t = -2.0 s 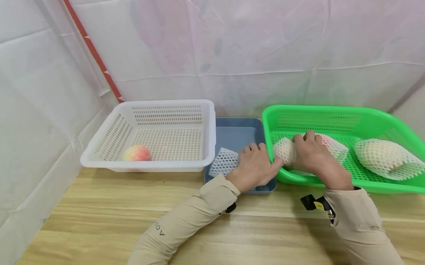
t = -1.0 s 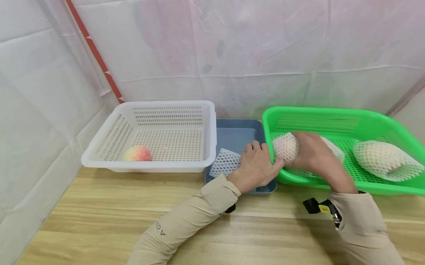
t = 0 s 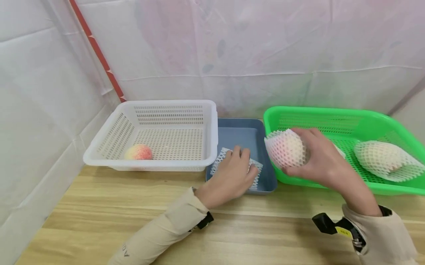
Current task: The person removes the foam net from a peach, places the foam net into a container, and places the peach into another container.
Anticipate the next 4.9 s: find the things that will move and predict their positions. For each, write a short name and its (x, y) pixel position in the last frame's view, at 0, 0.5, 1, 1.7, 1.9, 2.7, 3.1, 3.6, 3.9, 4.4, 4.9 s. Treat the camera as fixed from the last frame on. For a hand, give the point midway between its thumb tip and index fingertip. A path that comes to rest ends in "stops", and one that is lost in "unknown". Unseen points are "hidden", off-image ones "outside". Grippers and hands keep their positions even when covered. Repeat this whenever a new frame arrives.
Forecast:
yellow-pink peach: (288, 149) (265, 178) (250, 201) (245, 212) (246, 211) (246, 211) (246, 211) (243, 207) (250, 185) (252, 171) (249, 173)
white foam net: (287, 149) (264, 178) (249, 201) (244, 212) (245, 212) (245, 211) (244, 211) (242, 207) (250, 185) (253, 171) (249, 174)
left hand: (257, 166) (234, 177) (219, 188) unknown
right hand: (297, 149) (268, 180) (257, 203) (247, 218) (246, 214) (254, 214) (254, 213) (253, 208) (258, 188) (257, 172) (254, 173)

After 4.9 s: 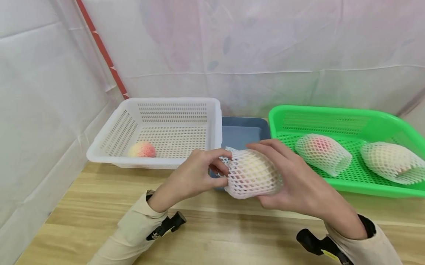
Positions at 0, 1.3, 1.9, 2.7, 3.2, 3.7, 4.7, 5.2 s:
yellow-pink peach: (254, 173) (249, 168) (245, 160) (237, 157) (234, 158) (232, 159) (229, 156) (228, 155)
white foam net: (254, 174) (255, 171) (258, 163) (260, 158) (258, 160) (261, 159) (271, 155) (274, 153)
left hand: (238, 172) (245, 171) (243, 167) (235, 159) stops
right hand: (258, 174) (256, 172) (270, 162) (277, 157) (275, 162) (280, 160) (292, 153) (295, 152)

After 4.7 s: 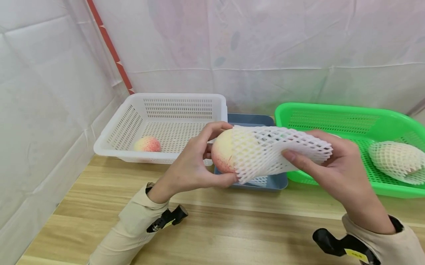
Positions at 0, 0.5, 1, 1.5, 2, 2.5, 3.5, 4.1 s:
white foam net: (278, 152) (280, 150) (282, 150) (283, 149) (284, 145) (284, 141) (260, 156) (259, 151)
right hand: (299, 150) (302, 149) (303, 149) (305, 148) (303, 142) (301, 138) (274, 157) (257, 165)

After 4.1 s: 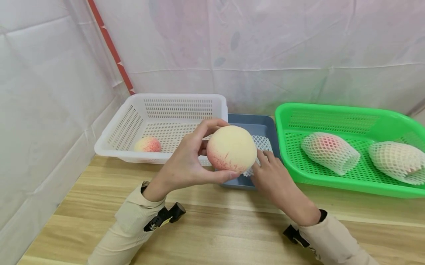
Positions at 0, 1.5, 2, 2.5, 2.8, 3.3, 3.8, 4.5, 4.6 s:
yellow-pink peach: (232, 149) (219, 145) (206, 149) (189, 150) (186, 150) (181, 150) stops
white foam net: (260, 151) (255, 158) stops
left hand: (238, 152) (228, 147) (214, 150) (197, 152) (193, 152) (188, 153) stops
right hand: (257, 165) (255, 147) (244, 146) (239, 151) (235, 152) (229, 154) (229, 152) (233, 136) (232, 134)

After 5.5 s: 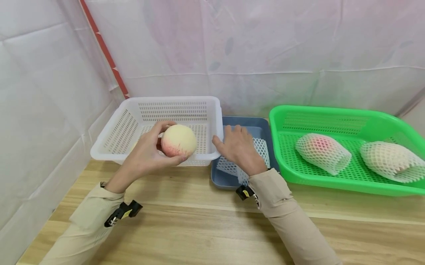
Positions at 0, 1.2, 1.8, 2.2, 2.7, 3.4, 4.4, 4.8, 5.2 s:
yellow-pink peach: (179, 141) (176, 134) (176, 132) (180, 137) (184, 143) (183, 145) (186, 142) stops
left hand: (185, 143) (183, 134) (184, 132) (187, 139) (191, 145) (191, 147) (203, 134) (215, 126) (253, 144)
right hand: (228, 137) (226, 138) (226, 138) (226, 139) (225, 140) (225, 140) (227, 142) (247, 147) (281, 140)

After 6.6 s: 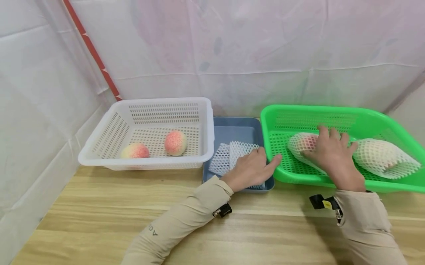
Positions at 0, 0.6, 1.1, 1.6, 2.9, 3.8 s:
peach in white foam net: (311, 150) (306, 151) (302, 151) (295, 152) (276, 152) (241, 207)
left hand: (279, 155) (278, 158) (279, 158) (279, 160) (243, 164) (223, 193)
right hand: (323, 140) (317, 149) (312, 148) (306, 147) (288, 154) (251, 211)

